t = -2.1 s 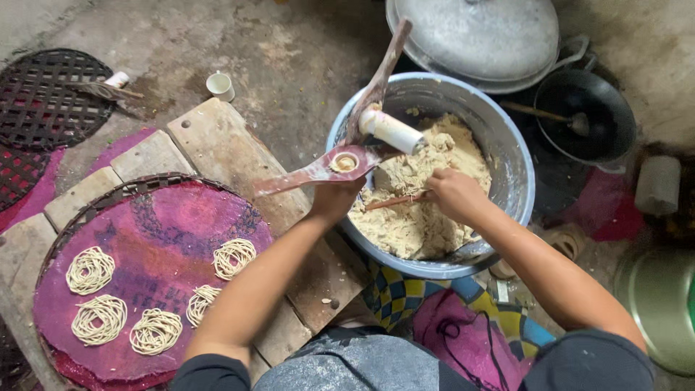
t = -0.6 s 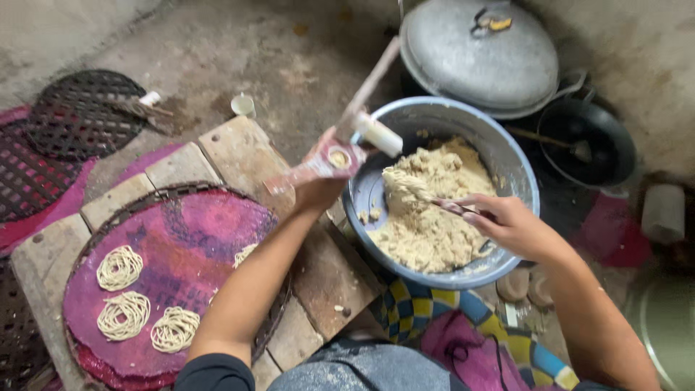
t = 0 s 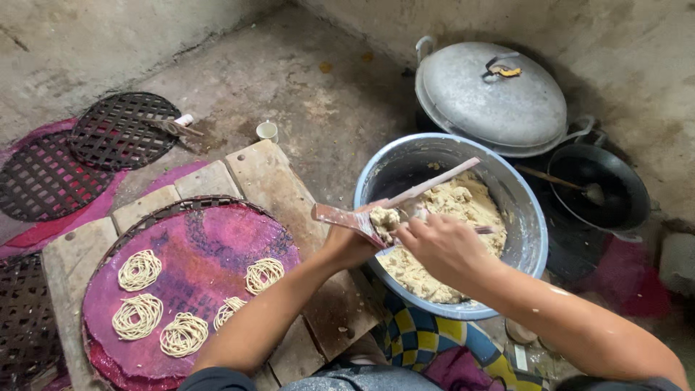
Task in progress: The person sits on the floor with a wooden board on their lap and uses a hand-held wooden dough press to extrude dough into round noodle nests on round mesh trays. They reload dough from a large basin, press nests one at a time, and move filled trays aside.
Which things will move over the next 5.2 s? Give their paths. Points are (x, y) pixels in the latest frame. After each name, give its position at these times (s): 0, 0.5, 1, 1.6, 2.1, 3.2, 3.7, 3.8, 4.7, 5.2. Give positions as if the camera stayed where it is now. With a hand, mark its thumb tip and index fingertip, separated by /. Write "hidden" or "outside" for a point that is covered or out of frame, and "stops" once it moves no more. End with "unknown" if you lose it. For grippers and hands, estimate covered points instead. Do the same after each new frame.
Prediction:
wooden dough press: (380, 217) (360, 185) (359, 183) (352, 206) (363, 194) (361, 198) (228, 324) (224, 349) (227, 247) (155, 239)
wooden dough spatula: (440, 226) (399, 231) (414, 222) (459, 217) (469, 218) (415, 226) stops
round woven tray with purple mesh liner: (190, 291) (190, 291) (190, 291) (190, 291) (190, 291) (190, 291) (190, 291) (190, 291) (190, 273) (196, 272)
left hand: (397, 238)/(394, 198) (363, 190)/(362, 173) (362, 192)/(341, 153) (372, 221)/(370, 199) (382, 205)/(378, 180) (359, 237)/(372, 223) (244, 336)/(244, 310) (248, 347)/(244, 324) (8, 357)/outside outside/(7, 237)
right hand: (412, 234)/(408, 221) (407, 250)/(400, 223) (419, 242)/(407, 233) (450, 223)/(448, 216) (454, 223)/(448, 216) (420, 212)/(441, 151) (261, 349)/(223, 339) (241, 363)/(202, 358) (254, 293)/(254, 274) (201, 214)/(235, 232)

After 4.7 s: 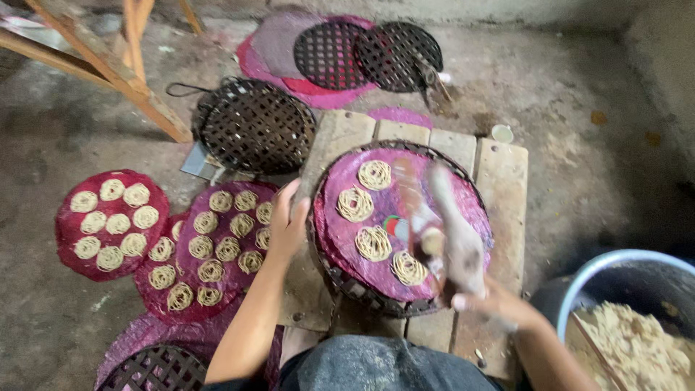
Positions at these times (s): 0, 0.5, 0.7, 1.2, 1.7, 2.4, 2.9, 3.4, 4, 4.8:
wooden dough press: (454, 241) (439, 204) (422, 182) (418, 175) (433, 174) (463, 178) (465, 205) (460, 199) (481, 199) (458, 179)
left hand: (308, 199)/(299, 178) (356, 137)/(377, 133) (349, 118)/(361, 118) (349, 109)/(361, 110) (365, 111)/(393, 106) (396, 174)/(402, 154) (393, 133)/(415, 147) (389, 134)/(413, 144) (431, 144)/(457, 168) (382, 102)/(410, 117)
right hand: (456, 299)/(447, 274) (481, 213)/(467, 234) (454, 198)/(455, 221) (441, 190)/(454, 224) (455, 191)/(460, 209) (486, 199)/(473, 210) (485, 221)/(478, 233) (483, 213)/(477, 228) (503, 213)/(499, 209) (482, 188)/(476, 216)

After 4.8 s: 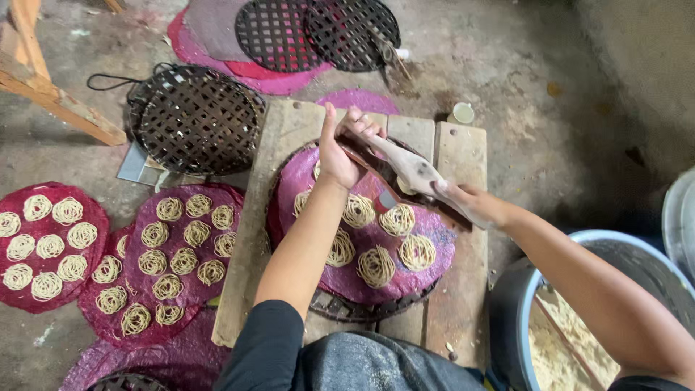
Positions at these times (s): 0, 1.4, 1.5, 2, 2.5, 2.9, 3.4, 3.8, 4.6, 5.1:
wooden dough press: (413, 177) (398, 137) (400, 134) (441, 162) (495, 220) (605, 237) (605, 267) (583, 242) outside outside
round woven tray with purple mesh liner: (361, 226) (361, 226) (361, 226) (361, 226) (361, 226) (365, 225) (361, 225) (365, 231) (364, 247) (364, 247)
left hand: (321, 97)/(354, 114) (338, 100)/(380, 131) (354, 108)/(387, 139) (358, 183)/(365, 177) (354, 178)/(365, 170) (292, 277)/(263, 259) (271, 235)/(263, 202) (348, 154)/(367, 130) outside (531, 362)/(526, 367)
right hand: (440, 184)/(435, 211) (419, 147)/(416, 155) (421, 144)/(418, 150) (463, 185)/(441, 201) (517, 251)/(484, 245) (617, 283)/(566, 245) (622, 309)/(608, 244) (564, 271)/(529, 268) outside outside

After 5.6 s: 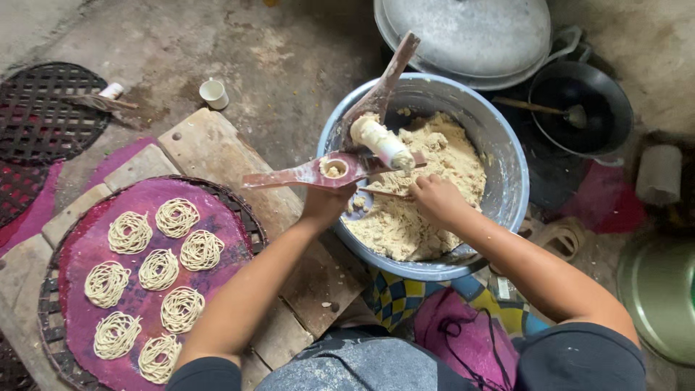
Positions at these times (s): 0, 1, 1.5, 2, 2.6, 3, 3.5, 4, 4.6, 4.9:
wooden dough press: (345, 163) (344, 161) (360, 182) (367, 175) (360, 125) (335, 109) (307, 196) (109, 338) (163, 296) (202, 245)
wooden dough spatula: (396, 194) (420, 251) (435, 193) (440, 199) (409, 189) (412, 188) (405, 169) stops
left hand: (359, 180)/(355, 169) (365, 170)/(355, 148) (382, 210)/(377, 184) (385, 201)/(383, 161) (361, 139)/(347, 97) (342, 126)/(308, 89) (302, 267)/(312, 232) (182, 317)/(156, 290) outside (45, 272)/(57, 261)
right hand: (417, 200)/(414, 188) (434, 258)/(422, 251) (396, 206)/(402, 197) (400, 200)/(399, 188) (413, 202)/(405, 186) (415, 200)/(407, 186) (336, 156)/(324, 78) outside (234, 244)/(272, 267) (252, 222)/(284, 214)

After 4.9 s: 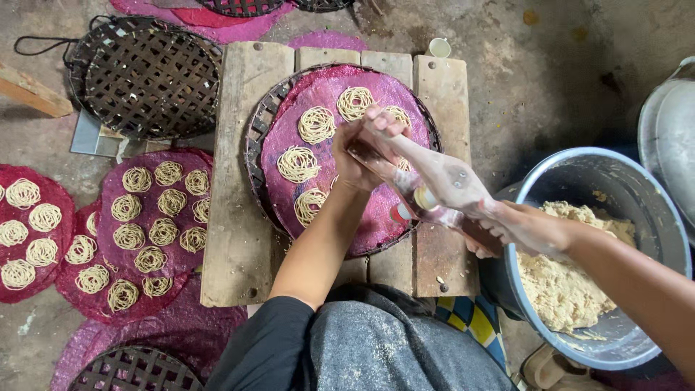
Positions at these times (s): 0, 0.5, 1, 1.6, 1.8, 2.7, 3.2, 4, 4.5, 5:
wooden dough press: (440, 187) (436, 177) (442, 172) (469, 178) (489, 191) (667, 290) (444, 196) (421, 180) (438, 170) (458, 163)
left hand: (356, 118)/(371, 118) (354, 106)/(368, 111) (355, 104)/(376, 110) (389, 187)/(391, 164) (400, 213)/(391, 175) (572, 241)/(584, 216) (351, 118)/(389, 130) (330, 112)/(358, 128) (362, 118)/(401, 133) (390, 175)/(381, 181)
right hand: (482, 202)/(475, 210) (472, 197)/(472, 223) (469, 194)/(474, 216) (492, 208)/(469, 212) (512, 238)/(478, 214) outside/(648, 278) (473, 208)/(461, 240) (446, 192)/(448, 226) (466, 187)/(459, 197) (482, 187)/(464, 192)

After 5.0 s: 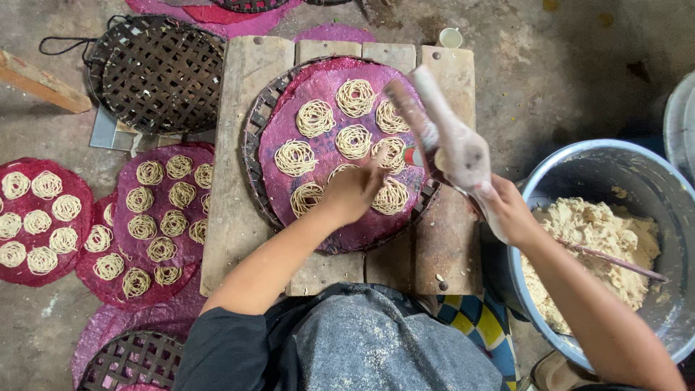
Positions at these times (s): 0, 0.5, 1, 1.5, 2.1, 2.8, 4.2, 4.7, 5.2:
wooden dough press: (456, 157) (499, 202) (528, 210) (508, 173) (402, 142) (285, 170) (314, 138) (369, 144) (415, 151)
round woven tray with purple mesh liner: (342, 154) (342, 154) (342, 154) (342, 154) (343, 152) (353, 144) stops
left hand: (383, 169)/(376, 176) (375, 207)/(378, 199) (353, 189)/(363, 183) (241, 214)/(241, 198) (249, 121)/(241, 106) (155, 143)/(195, 150) (253, 159)/(276, 144) (272, 202)/(278, 171) (289, 218)/(296, 195)
right hand: (479, 183)/(463, 188) (518, 244)/(477, 208) (551, 255)/(489, 225) (503, 213)/(478, 197) (430, 167)/(416, 167) (318, 178)/(352, 198) (340, 151)/(352, 151) (404, 169)/(387, 188) (446, 186)/(411, 197)

